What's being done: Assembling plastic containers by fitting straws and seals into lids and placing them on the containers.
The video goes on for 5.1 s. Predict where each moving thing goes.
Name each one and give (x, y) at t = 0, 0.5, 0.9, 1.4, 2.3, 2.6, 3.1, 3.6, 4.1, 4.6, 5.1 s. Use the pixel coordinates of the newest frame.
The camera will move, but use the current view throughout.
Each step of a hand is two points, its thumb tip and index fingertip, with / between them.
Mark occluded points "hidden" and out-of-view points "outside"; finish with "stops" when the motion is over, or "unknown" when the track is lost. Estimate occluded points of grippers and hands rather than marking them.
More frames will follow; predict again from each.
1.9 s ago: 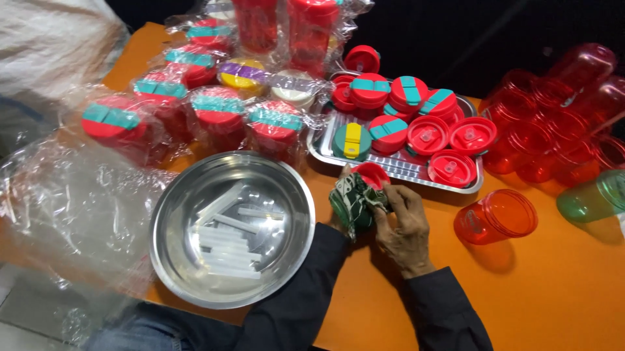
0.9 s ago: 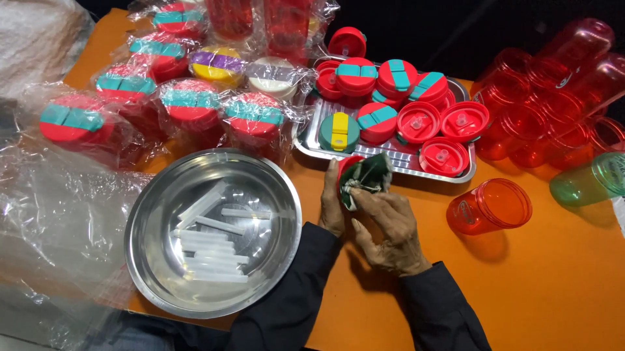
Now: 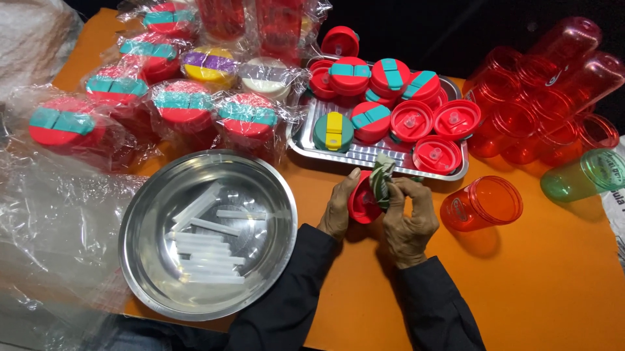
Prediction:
red lid with teal flaps: (365, 198) (346, 182) (353, 188) (357, 189) (359, 186) (357, 189) (350, 180) (351, 184) (355, 201) (354, 202) (348, 202)
green leaf-patterned cloth: (382, 181) (360, 190) (371, 193) (374, 175) (377, 200) (374, 201) (367, 193) (363, 201) (376, 195) (375, 196) (356, 194)
left hand: (356, 170)/(377, 180) (322, 159)/(349, 163) (336, 166)/(358, 170) (349, 170)/(368, 176) (367, 183)/(366, 168) (369, 185)/(365, 172) (347, 172)/(350, 167) (342, 162)/(357, 161) (336, 164)/(360, 176) (333, 166)/(359, 181) (341, 170)/(362, 185)
right hand: (393, 181)/(395, 181) (353, 209)/(364, 183) (361, 192)/(370, 172) (357, 192)/(363, 179) (394, 183)/(393, 164) (386, 187)/(390, 168) (360, 197)/(381, 172) (379, 196)/(378, 170) (390, 181)/(379, 169) (392, 186)/(377, 171) (363, 187)/(360, 169)

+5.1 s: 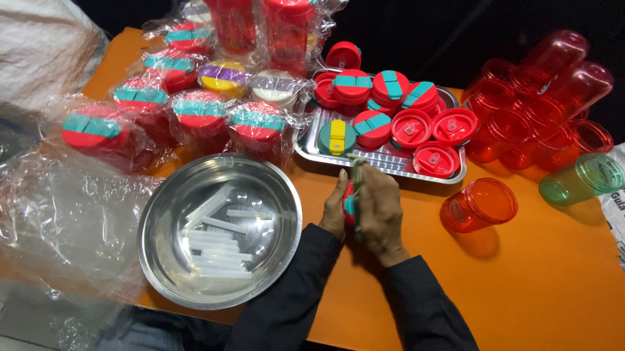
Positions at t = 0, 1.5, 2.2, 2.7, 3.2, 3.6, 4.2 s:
red lid with teal flaps: (350, 204) (360, 202) (352, 191) (345, 183) (368, 199) (367, 197) (377, 212)
green leaf-patterned cloth: (357, 195) (373, 196) (354, 199) (354, 203) (383, 202) (380, 247) (471, 279)
left hand: (343, 174)/(363, 188) (353, 174)/(364, 189) (356, 183)/(365, 186) (329, 160)/(350, 169) (371, 182)/(371, 171) (383, 198)/(372, 176) (398, 224)/(385, 194)
right hand: (364, 189)/(360, 172) (381, 190)/(374, 171) (356, 194)/(363, 170) (356, 206)/(369, 179) (373, 199)/(372, 173) (391, 243)/(389, 218) (468, 275)/(492, 262)

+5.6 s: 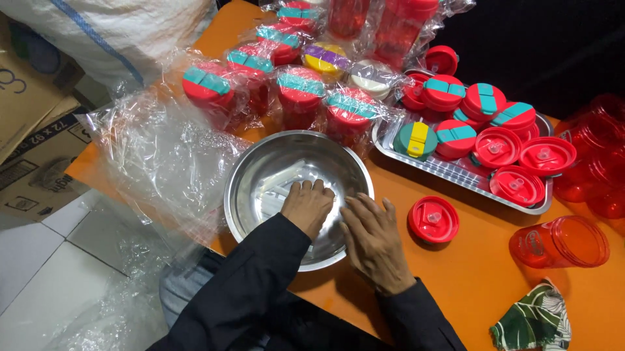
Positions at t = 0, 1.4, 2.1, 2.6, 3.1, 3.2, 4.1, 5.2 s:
red lid with teal flaps: (434, 219) (434, 219) (439, 211) (430, 203) stops
translucent white straw: hidden (473, 208) (476, 191) (460, 192) (456, 194) (456, 194) (451, 196) (441, 196)
left hand: (317, 205)/(324, 196) (458, 221)/(471, 213) (451, 230)/(440, 185) (436, 215)/(436, 194) (432, 207)/(434, 198) (432, 207)/(434, 197) (430, 207)/(432, 201) (425, 205)/(429, 202)
right hand: (344, 225)/(342, 209) (460, 206)/(460, 187) (471, 187)/(488, 168) (451, 193)/(456, 182) (450, 194)/(449, 181) (448, 195)/(448, 182) (444, 196)/(443, 188) (433, 199)/(436, 192)

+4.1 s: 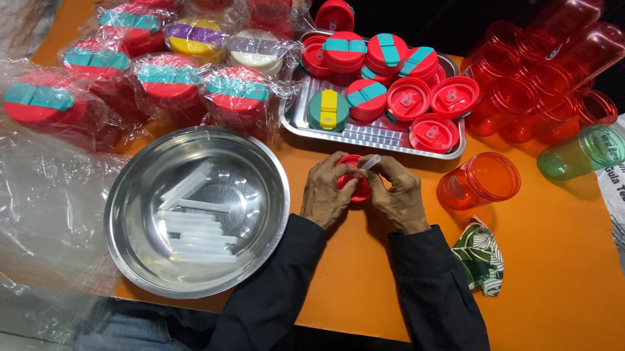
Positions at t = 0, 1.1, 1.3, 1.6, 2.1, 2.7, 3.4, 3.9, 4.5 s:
red lid with teal flaps: (353, 178) (357, 177) (357, 177) (356, 177) (356, 177) (355, 178) (355, 183) (352, 179) (352, 192)
green leaf-patterned cloth: (478, 256) (478, 256) (478, 256) (478, 256) (478, 256) (478, 256) (478, 256) (478, 256) (430, 257)
translucent white straw: (367, 166) (359, 168) (362, 167) (363, 167) (363, 168) (363, 169) (365, 175) (355, 170) (350, 166)
left hand: (356, 180)/(357, 173) (351, 179)/(355, 175) (353, 179)/(355, 173) (353, 181)/(355, 173) (351, 180)/(356, 174) (352, 179)/(356, 175) (353, 194)/(348, 155) (365, 202)/(337, 155) (363, 204)/(334, 162)
right hand: (361, 168)/(358, 160) (352, 173)/(352, 165) (357, 170)/(355, 166) (357, 169)/(360, 167) (357, 168)/(365, 169) (357, 171)/(363, 169) (362, 181)/(371, 166) (406, 235)/(415, 223) (425, 280)/(435, 260)

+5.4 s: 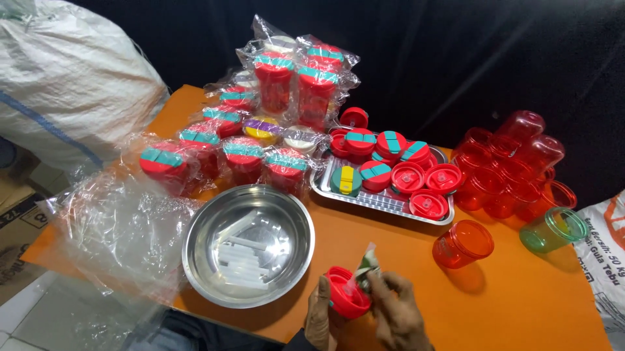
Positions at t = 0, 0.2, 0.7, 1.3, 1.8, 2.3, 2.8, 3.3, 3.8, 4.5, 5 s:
red lid with teal flaps: (347, 292) (342, 294) (345, 295) (345, 289) (344, 291) (347, 289) (350, 289) (349, 295) (349, 294) (350, 284) (348, 279)
green leaf-patterned cloth: (367, 267) (373, 266) (359, 283) (378, 268) (352, 272) (390, 249) (360, 264) (368, 279) (392, 274) (369, 262) (385, 249)
translucent white straw: (356, 276) (359, 273) (368, 274) (371, 274) (368, 269) (370, 270) (379, 269) (372, 284) (370, 279) (374, 260) (368, 266)
left hand: (320, 277)/(345, 278) (312, 277)/(338, 269) (323, 279)/(336, 290) (353, 295)/(337, 264) (340, 290)/(340, 267) (349, 297)/(337, 268) (366, 312)/(339, 264) (332, 271)/(354, 287) (328, 271)/(354, 284) (342, 280)/(344, 266) (364, 300)/(334, 258)
right hand: (378, 300)/(371, 275) (391, 294)/(378, 271) (370, 320)/(366, 292) (392, 287)/(386, 271) (369, 294)/(360, 276) (394, 267)/(397, 253) (374, 286)/(361, 271) (375, 281)/(373, 269) (400, 268)/(393, 257) (383, 282)/(373, 269) (396, 272)/(391, 256)

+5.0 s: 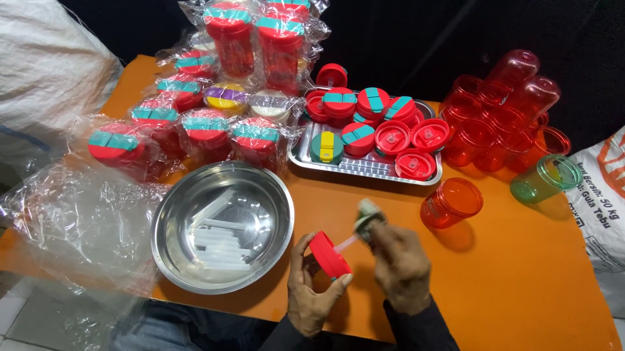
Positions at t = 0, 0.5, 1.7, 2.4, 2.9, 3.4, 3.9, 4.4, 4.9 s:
red lid with teal flaps: (330, 256) (337, 264) (304, 257) (325, 194) (371, 186) (367, 191) (362, 189) (358, 193) (360, 182)
green leaf-patterned cloth: (368, 220) (353, 228) (434, 245) (372, 248) (369, 249) (371, 244) (390, 240) (395, 244) (395, 244)
translucent white straw: (352, 240) (351, 251) (336, 243) (358, 197) hidden hidden hidden hidden hidden
transparent red cup: (451, 204) (451, 204) (442, 205) (367, 205) (376, 208) (366, 208) (355, 209) (348, 210) (350, 205)
left hand: (348, 277)/(314, 235) (351, 284)/(328, 251) (310, 274)/(289, 230) (348, 219)/(306, 164) (383, 211)/(373, 158) (378, 224)/(368, 169) (376, 218)/(343, 177) (376, 217)/(345, 179) (376, 213)/(347, 178)
right hand: (381, 242)/(375, 227) (367, 250)/(356, 230) (428, 210)/(466, 187) (350, 218)/(380, 175) (359, 211)/(388, 179) (366, 230)/(395, 181) (394, 250)/(402, 227) (347, 213)/(349, 164) (359, 206)/(345, 155)

